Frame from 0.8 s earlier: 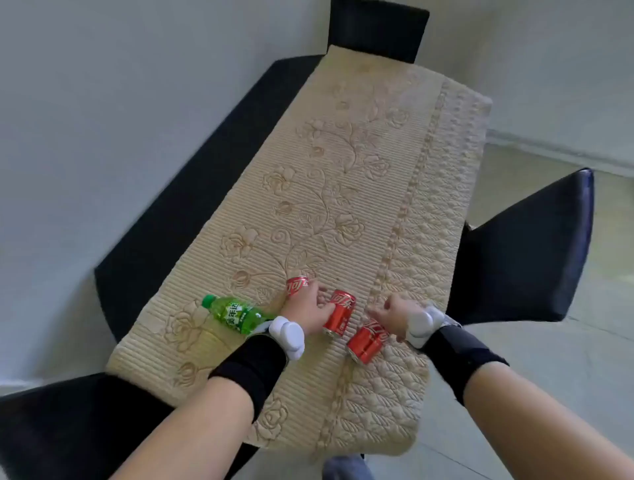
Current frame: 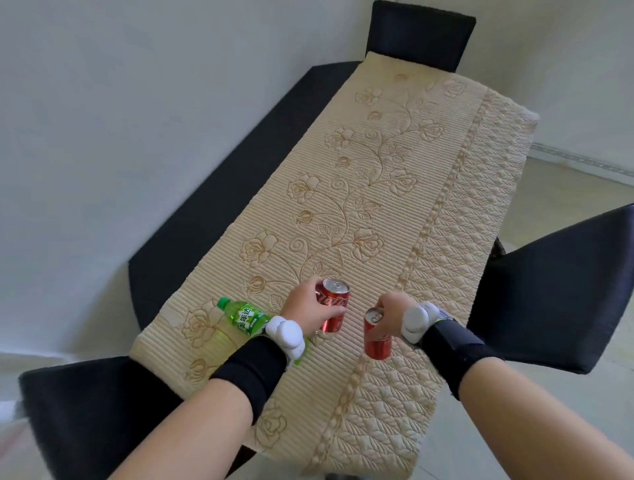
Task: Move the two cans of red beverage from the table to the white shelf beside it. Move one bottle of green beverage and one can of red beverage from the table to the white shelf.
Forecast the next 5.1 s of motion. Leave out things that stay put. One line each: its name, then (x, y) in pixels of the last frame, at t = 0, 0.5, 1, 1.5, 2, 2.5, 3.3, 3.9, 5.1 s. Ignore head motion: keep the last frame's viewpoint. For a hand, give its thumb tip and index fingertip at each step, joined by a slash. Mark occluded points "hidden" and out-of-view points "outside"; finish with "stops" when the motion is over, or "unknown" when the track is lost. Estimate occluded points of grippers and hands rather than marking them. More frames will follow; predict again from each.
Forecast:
red cola can: (333, 304) (6, 283) outside outside outside outside outside stops
red cola can: (376, 334) (123, 243) outside outside outside outside outside stops
red cola can: (306, 305) (306, 305) (306, 305) (306, 305) (306, 305) (306, 305) (306, 305) (306, 305) (153, 260)
green soda bottle: (255, 323) (255, 323) hidden hidden hidden hidden hidden (260, 332) (43, 280)
left hand: (345, 310)/(329, 285) (35, 293)/outside outside outside outside outside outside (249, 307)/(230, 302) (80, 287)/(27, 260)
right hand: (366, 335)/(381, 323) (119, 263)/(116, 219) outside outside outside outside (58, 319)/(56, 281) (308, 292)/(320, 280) (146, 275)/(146, 241)

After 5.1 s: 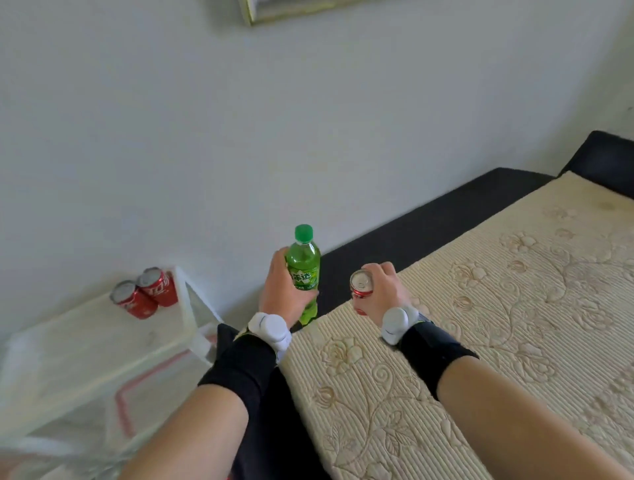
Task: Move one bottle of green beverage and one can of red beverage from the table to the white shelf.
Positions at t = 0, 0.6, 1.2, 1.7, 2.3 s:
red cola can: (362, 290) (61, 230) (35, 294) (82, 314) (85, 311)
green soda bottle: (303, 274) outside outside (15, 309) (31, 313)
left hand: (318, 289)/(297, 255) (2, 260)/outside outside (32, 320)/(5, 290) (46, 327)/(24, 293)
right hand: (356, 300)/(364, 273) (55, 243)/(64, 209) (28, 307)/(37, 275) (76, 326)/(82, 297) (73, 327)/(89, 291)

